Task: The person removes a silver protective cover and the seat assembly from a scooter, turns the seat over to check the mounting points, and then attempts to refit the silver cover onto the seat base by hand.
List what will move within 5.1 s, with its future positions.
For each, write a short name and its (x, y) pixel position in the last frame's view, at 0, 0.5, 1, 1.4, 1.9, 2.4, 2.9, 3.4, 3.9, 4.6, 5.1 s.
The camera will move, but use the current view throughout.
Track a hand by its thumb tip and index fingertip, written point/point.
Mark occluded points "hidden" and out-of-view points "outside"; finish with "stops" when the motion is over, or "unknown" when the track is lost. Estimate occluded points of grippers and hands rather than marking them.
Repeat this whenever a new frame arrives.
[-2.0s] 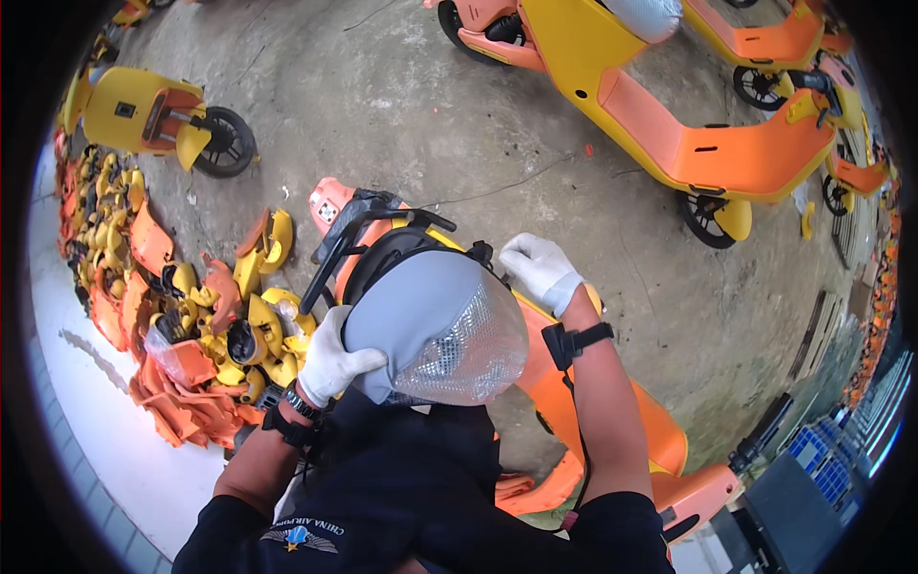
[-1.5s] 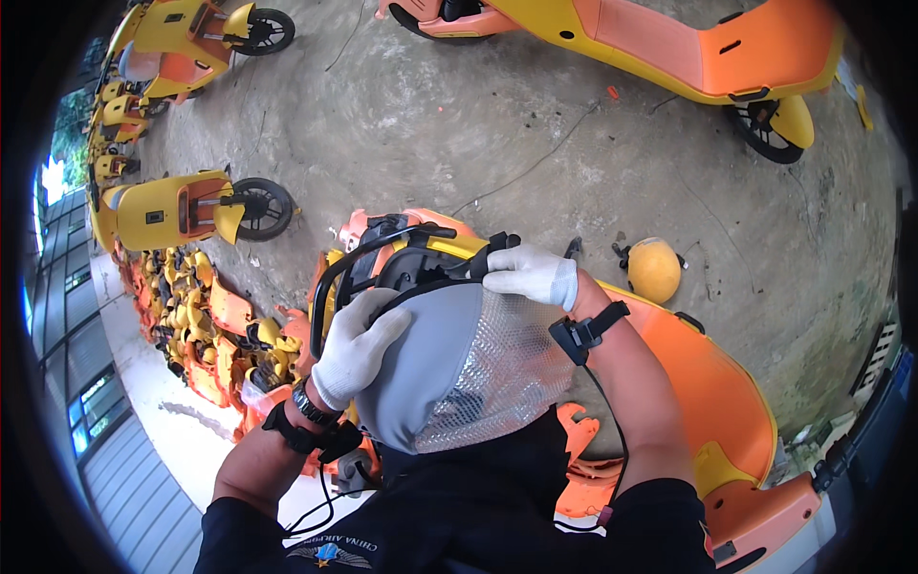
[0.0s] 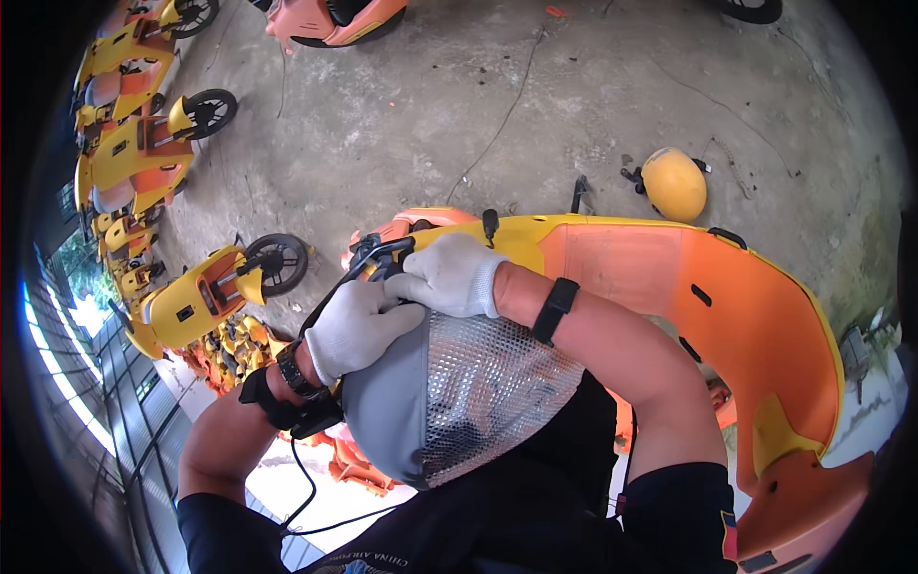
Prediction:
scooter seat with grey and silver cover: (456, 390) (460, 373) (458, 363) (452, 368) (459, 383) (452, 356) (453, 343) (461, 361) (521, 360) (595, 355) (621, 348)
left hand: (425, 313)/(425, 309) (408, 304)/(392, 315) (391, 284)/(377, 292) (396, 287)/(384, 290) (414, 306)/(395, 316) (398, 275)/(387, 274) (353, 317)/(367, 288) (423, 437)/(415, 392) (500, 434)/(495, 413) (543, 420)/(545, 389) (555, 391)/(559, 382)
right hand: (404, 289)/(423, 285) (465, 271)/(487, 275) (443, 271)/(454, 274) (421, 284)/(428, 285) (436, 279)/(430, 282) (543, 182)/(545, 194) (562, 363)/(570, 342) (526, 387)/(555, 348) (549, 406)/(553, 379) (562, 412)/(583, 380) (592, 416)/(602, 397)

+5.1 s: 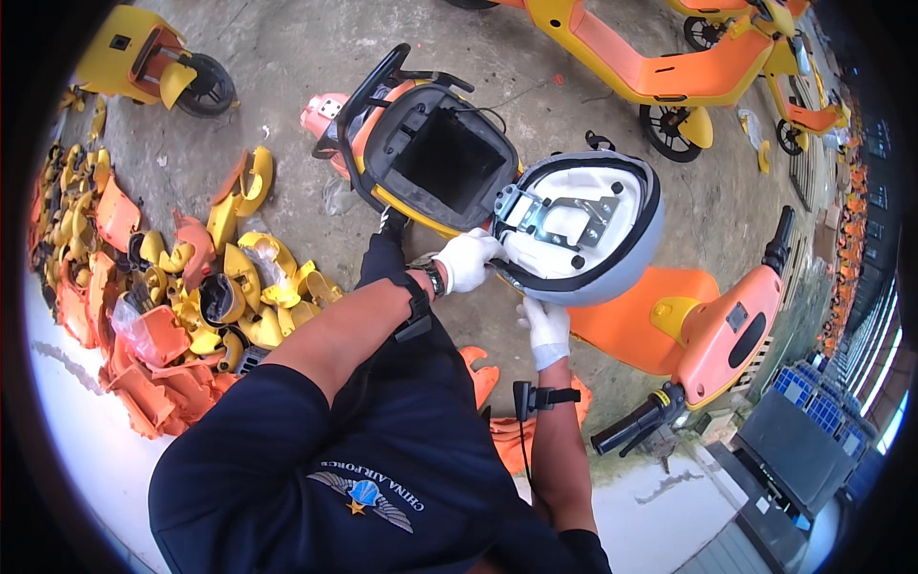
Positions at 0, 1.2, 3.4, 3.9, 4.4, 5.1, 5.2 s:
scooter seat with grey and silver cover: (579, 227) (569, 223) (508, 169) (515, 164) (506, 163) (532, 178) (536, 182)
left hand: (494, 270)/(504, 258) (498, 311)/(502, 297) (431, 222)/(444, 210) (434, 215)/(451, 196) (415, 194)/(431, 179) (464, 202)/(475, 168) (485, 171)/(486, 144)
right hand: (528, 296)/(528, 292) (536, 286)/(540, 272) (504, 226)/(527, 211) (516, 214)/(548, 204) (548, 153)/(567, 151) (524, 222)/(551, 210) (526, 225)/(555, 209)

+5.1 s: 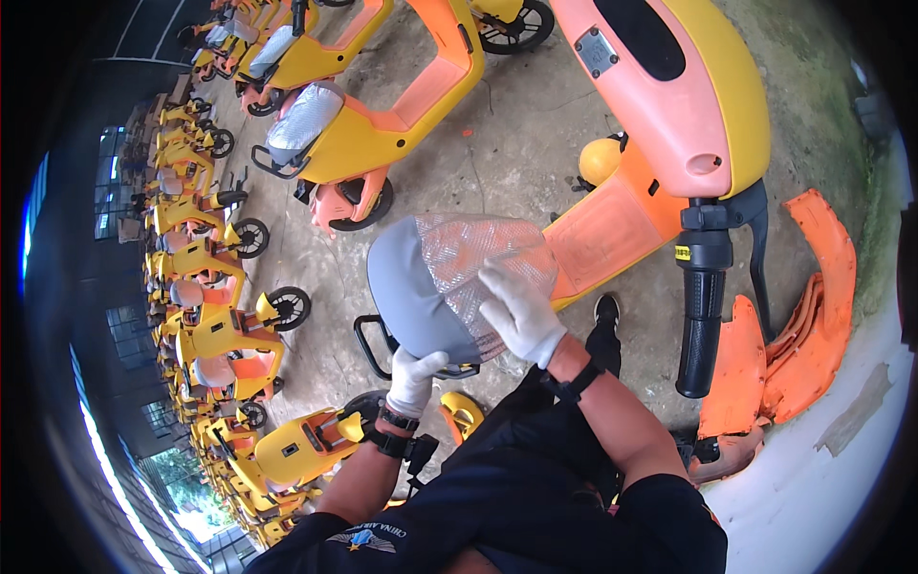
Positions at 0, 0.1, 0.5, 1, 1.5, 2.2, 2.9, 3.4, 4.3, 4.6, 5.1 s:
scooter seat with grey and silver cover: (453, 284) (453, 286) (450, 291) (448, 294) (450, 298) (452, 301) (458, 304) (461, 303) (488, 246) (496, 252) (535, 239)
left hand: (444, 353)/(440, 322) (424, 333)/(424, 309) (426, 315)/(420, 297) (431, 322)/(419, 296) (425, 285)/(386, 277) (430, 297)/(387, 293) (431, 299)/(390, 294) (430, 304)/(387, 297) (450, 237)/(446, 217) (477, 254)/(475, 231) (481, 230)/(486, 225)
right hand: (489, 303)/(490, 271) (480, 311)/(479, 277) (451, 245)/(439, 233) (438, 248)/(442, 246) (448, 260)/(451, 253) (471, 263)/(473, 257) (500, 254)/(502, 251) (511, 250)/(515, 248) (490, 191)/(496, 190) (510, 173)/(510, 163) (486, 167)/(503, 142)

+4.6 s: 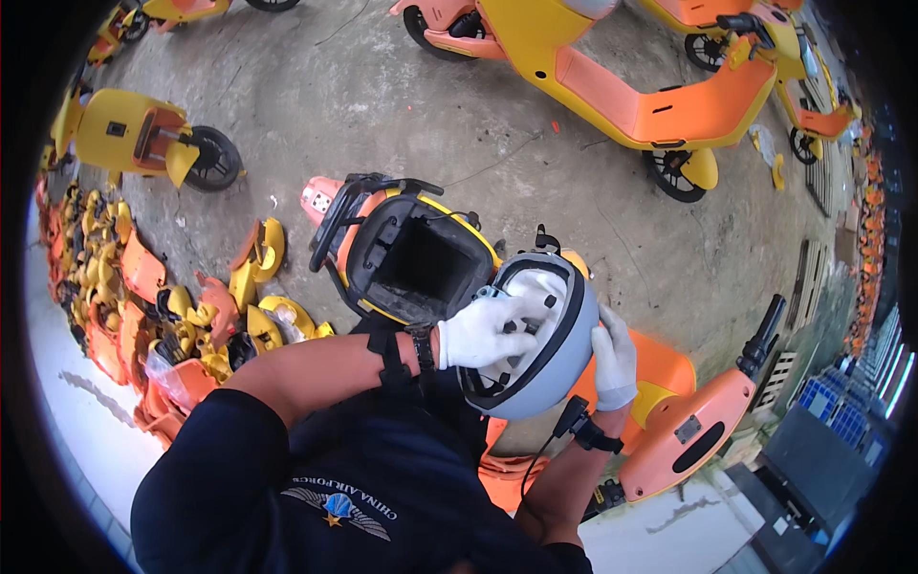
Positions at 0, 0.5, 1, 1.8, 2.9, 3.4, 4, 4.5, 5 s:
scooter seat with grey and silver cover: (531, 336) (538, 337) (546, 352) (544, 352) (552, 350) (555, 344) (549, 337) stops
left hand: (534, 341)/(545, 314) (517, 263)/(517, 255) (565, 270)/(570, 267) (572, 278)/(572, 283) (591, 281)/(591, 284) (591, 286)/(590, 288) (574, 291)/(578, 287) (582, 293)/(581, 287) (583, 281)/(586, 277)
right hand: (602, 330)/(602, 307) (601, 299)/(617, 289) (597, 291)/(613, 303) (584, 281)/(599, 293) (594, 292)/(611, 313) (587, 291)/(590, 308) (575, 286)/(583, 299) (581, 290)/(582, 288) (591, 295)/(605, 311)

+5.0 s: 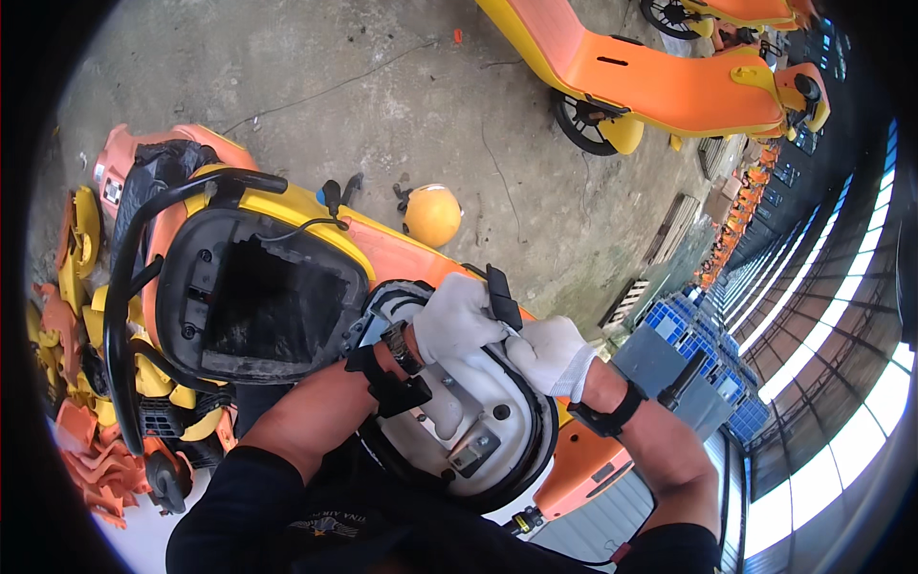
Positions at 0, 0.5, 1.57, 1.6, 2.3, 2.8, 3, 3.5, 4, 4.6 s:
left hand: (508, 330)/(510, 322) (515, 329)/(507, 322) (494, 300)/(498, 288) (493, 302)/(497, 290) (459, 300)/(459, 292) (458, 294)/(458, 276) (460, 298)/(456, 285) (446, 303)/(443, 295) (436, 304)/(437, 294) (479, 331)/(481, 309)
right hand: (516, 347)/(526, 356) (522, 348)/(545, 352) (501, 310)/(505, 304) (502, 311)/(503, 306) (478, 301)/(485, 296) (464, 283)/(478, 284) (462, 287)/(476, 293) (454, 297)/(465, 293) (500, 355)/(509, 325) (495, 320)/(508, 317)

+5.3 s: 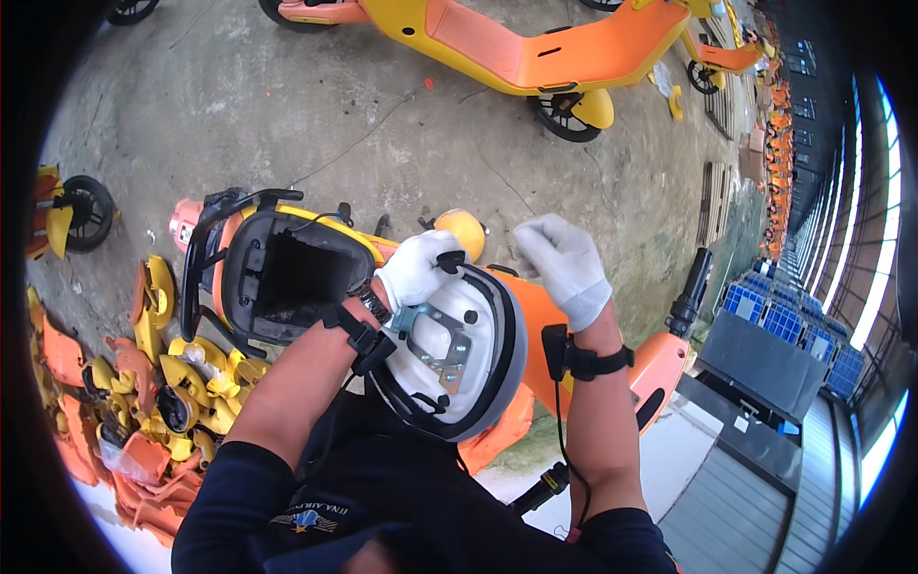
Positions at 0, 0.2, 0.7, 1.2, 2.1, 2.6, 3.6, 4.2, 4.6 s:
scooter seat with grey and silver cover: (448, 352) (448, 349) (450, 349) (406, 342) (443, 352) (435, 354) (453, 344) (449, 346) (445, 344)
left hand: (458, 273)/(462, 261) (453, 269)/(455, 255) (453, 331)/(441, 325) (413, 314)/(388, 320) (470, 279)/(480, 274) (475, 258)/(481, 253) (497, 265)/(504, 257) (494, 286)/(505, 264) (491, 289)/(496, 276)
right hand: (525, 237)/(521, 239) (504, 325)/(513, 296) (497, 344)/(508, 314) (457, 311)/(453, 283) (489, 358)/(518, 325) (469, 318)/(509, 303) (503, 275)/(518, 287) (511, 270)/(521, 291) (496, 271)/(506, 289)

